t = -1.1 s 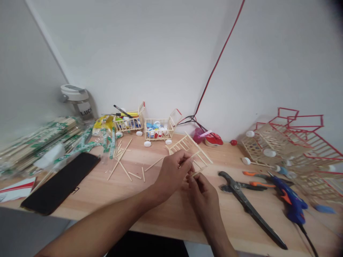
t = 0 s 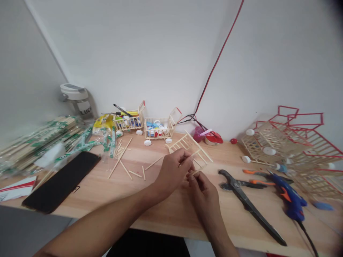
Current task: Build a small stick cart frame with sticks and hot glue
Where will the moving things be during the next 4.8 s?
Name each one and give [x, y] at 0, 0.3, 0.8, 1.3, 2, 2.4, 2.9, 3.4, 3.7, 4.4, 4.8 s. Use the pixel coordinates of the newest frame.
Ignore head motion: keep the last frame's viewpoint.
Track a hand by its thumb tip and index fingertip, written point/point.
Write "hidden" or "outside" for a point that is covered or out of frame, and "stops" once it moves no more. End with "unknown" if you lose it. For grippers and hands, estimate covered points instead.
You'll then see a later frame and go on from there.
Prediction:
left hand: [191, 159]/[192, 167] [191, 159]/[192, 166] [191, 159]/[193, 166] [191, 159]/[192, 166] [191, 159]/[192, 166] [191, 159]/[193, 166] [191, 160]/[193, 166] [192, 158]/[193, 166] [192, 159]/[193, 166] [193, 160]/[195, 157] [192, 159]/[194, 157]

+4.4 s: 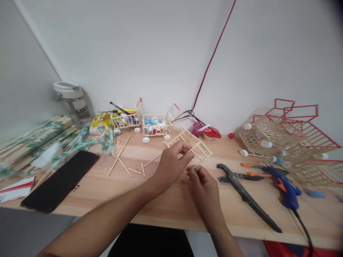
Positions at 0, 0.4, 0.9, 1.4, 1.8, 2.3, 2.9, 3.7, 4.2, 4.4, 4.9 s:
left hand: [192, 155]/[193, 152] [190, 154]/[192, 152] [190, 153]/[190, 158] [191, 152]/[191, 158] [190, 153]/[191, 159] [189, 151]/[189, 157] [192, 153]/[192, 156] [195, 155]/[194, 155] stops
right hand: [190, 168]/[188, 175] [190, 168]/[188, 175] [191, 168]/[189, 175] [190, 169]/[188, 176] [190, 169]/[187, 176] [190, 168]/[188, 170] [194, 167]/[192, 170] stops

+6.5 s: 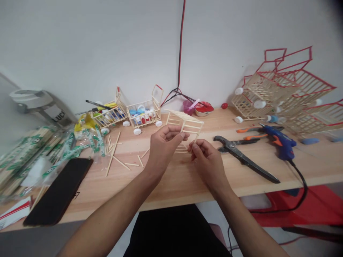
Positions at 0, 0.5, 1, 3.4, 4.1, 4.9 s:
unfinished wooden stick cart frame: [184, 130] [184, 130] [183, 128] [185, 131] [191, 131] [191, 132]
blue hot glue gun: [280, 141] [280, 141] [280, 141] [299, 108] [248, 112] [238, 113]
left hand: [188, 133]/[183, 131] [186, 133]/[182, 130] [184, 131]/[180, 129] [181, 120]/[182, 120] [188, 121]/[189, 122] [188, 121]/[189, 124]
right hand: [193, 144]/[191, 149] [193, 143]/[191, 148] [195, 147]/[191, 142] [270, 125]/[264, 123] [242, 124]/[239, 133] [233, 123]/[236, 134]

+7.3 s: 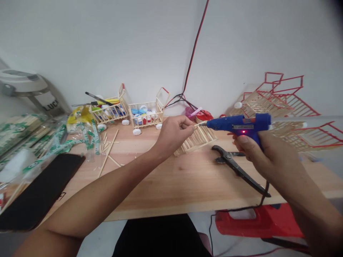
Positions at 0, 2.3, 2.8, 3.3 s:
blue hot glue gun: [243, 126] hidden [243, 126] [251, 124]

